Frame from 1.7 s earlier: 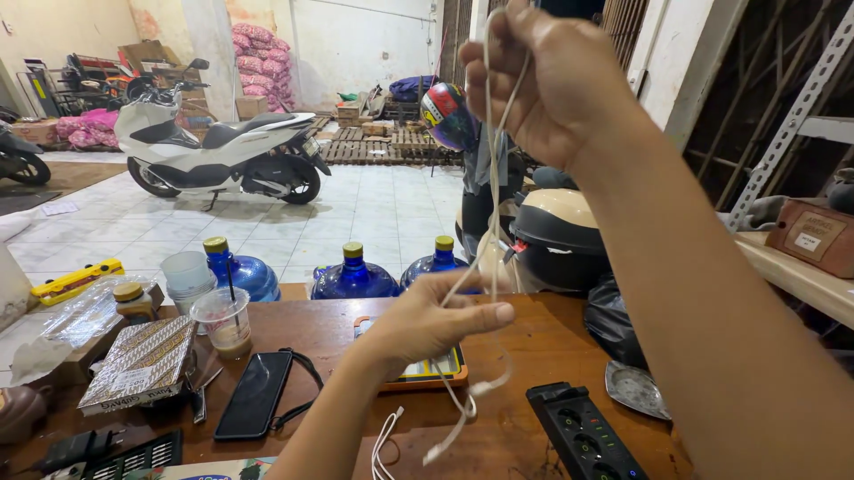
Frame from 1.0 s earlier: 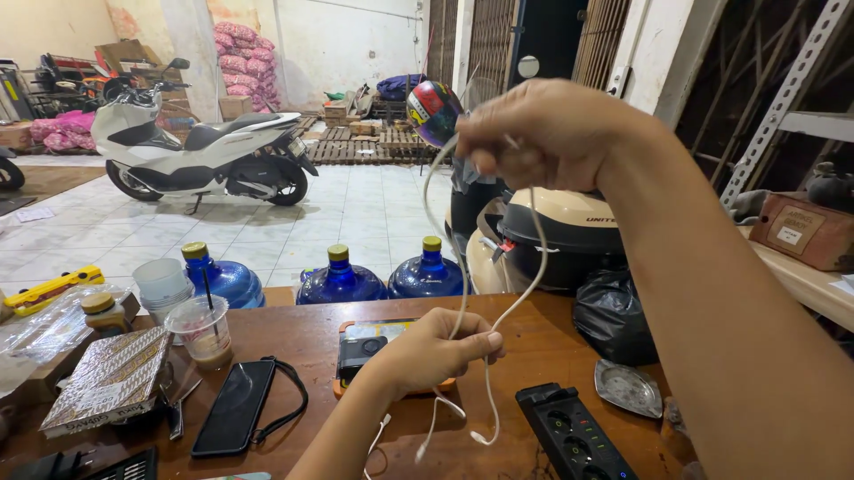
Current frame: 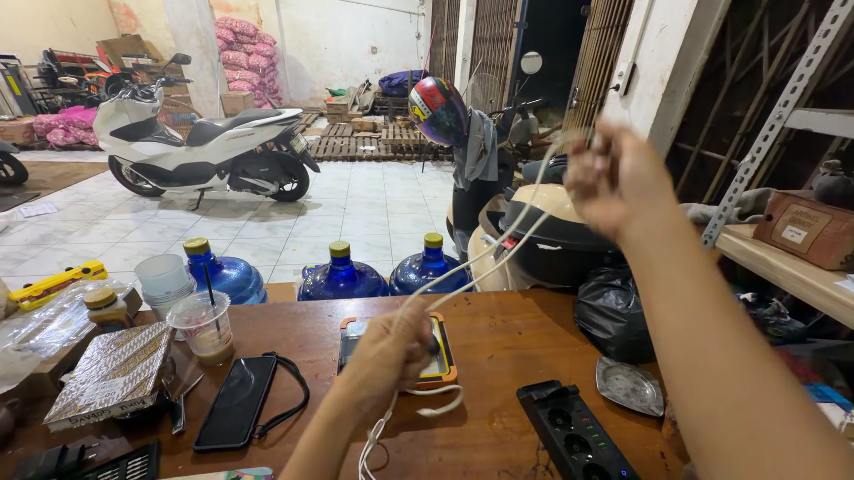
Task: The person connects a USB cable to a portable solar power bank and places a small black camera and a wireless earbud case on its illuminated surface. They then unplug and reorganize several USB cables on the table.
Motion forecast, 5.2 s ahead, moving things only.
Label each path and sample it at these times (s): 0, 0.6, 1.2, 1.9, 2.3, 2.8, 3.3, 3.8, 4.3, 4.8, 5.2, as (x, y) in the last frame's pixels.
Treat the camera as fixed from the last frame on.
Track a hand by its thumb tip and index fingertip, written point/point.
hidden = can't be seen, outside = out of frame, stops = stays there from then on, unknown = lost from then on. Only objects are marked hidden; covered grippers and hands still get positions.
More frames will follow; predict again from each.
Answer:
long white USB cable: (474, 267) (458, 396) (473, 392) (487, 390) (442, 397) (447, 413) (451, 386) (440, 358) (428, 378) (425, 429) (424, 434)
left hand: (417, 303)/(422, 339) (457, 331)/(461, 361) (449, 310)/(471, 354) (492, 344)/(493, 391) (442, 357)/(454, 395) (411, 362)/(433, 380) (409, 309)/(434, 335) (430, 294)/(451, 308) (424, 353)/(429, 365) (401, 476)/(393, 441) outside/(374, 443)
right hand: (599, 128)/(605, 150) (456, 357)/(436, 338) (478, 299)/(459, 296) (500, 291)/(491, 280) (508, 332)/(497, 342) (488, 403)/(477, 408) (466, 361)/(456, 361) (436, 337)/(419, 345) (423, 388)/(422, 408) (423, 439)/(439, 443) (407, 450)/(448, 409)

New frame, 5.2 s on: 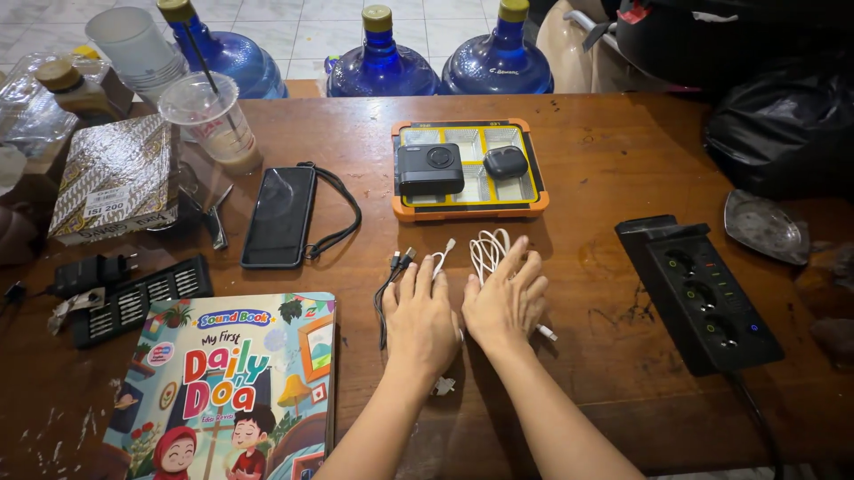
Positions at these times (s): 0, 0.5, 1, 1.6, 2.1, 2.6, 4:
long white USB cable: (494, 264) (493, 271) (503, 269) (505, 277) (497, 282) stops
small white plastic piece: (444, 387) (444, 387) (444, 387) (444, 387) (444, 387) (438, 382) (485, 358)
left hand: (451, 308)/(438, 270) (460, 288)/(453, 252) (514, 292)/(500, 254) (502, 303)/(503, 262) (417, 338)/(418, 313) (409, 393)/(415, 359) (405, 400)/(408, 372)
right hand: (473, 278)/(525, 240) (460, 293)/(510, 250) (503, 328)/(530, 277) (532, 316)/(531, 304) (531, 330)/(537, 313) (443, 385)/(447, 374) (483, 377)/(481, 356)

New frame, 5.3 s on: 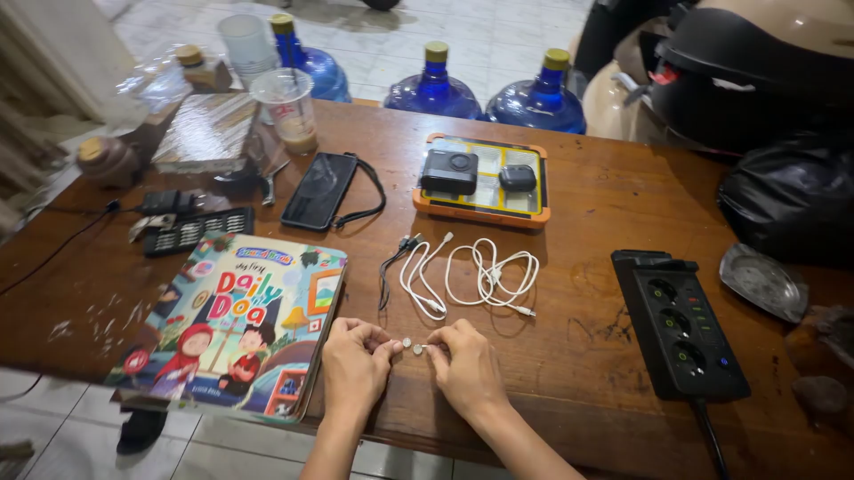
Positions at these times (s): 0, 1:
silver button cell battery: (407, 343) (388, 337)
silver button cell battery: (418, 349) (403, 337)
right hand: (430, 346)/(432, 340) (397, 346)/(403, 332)

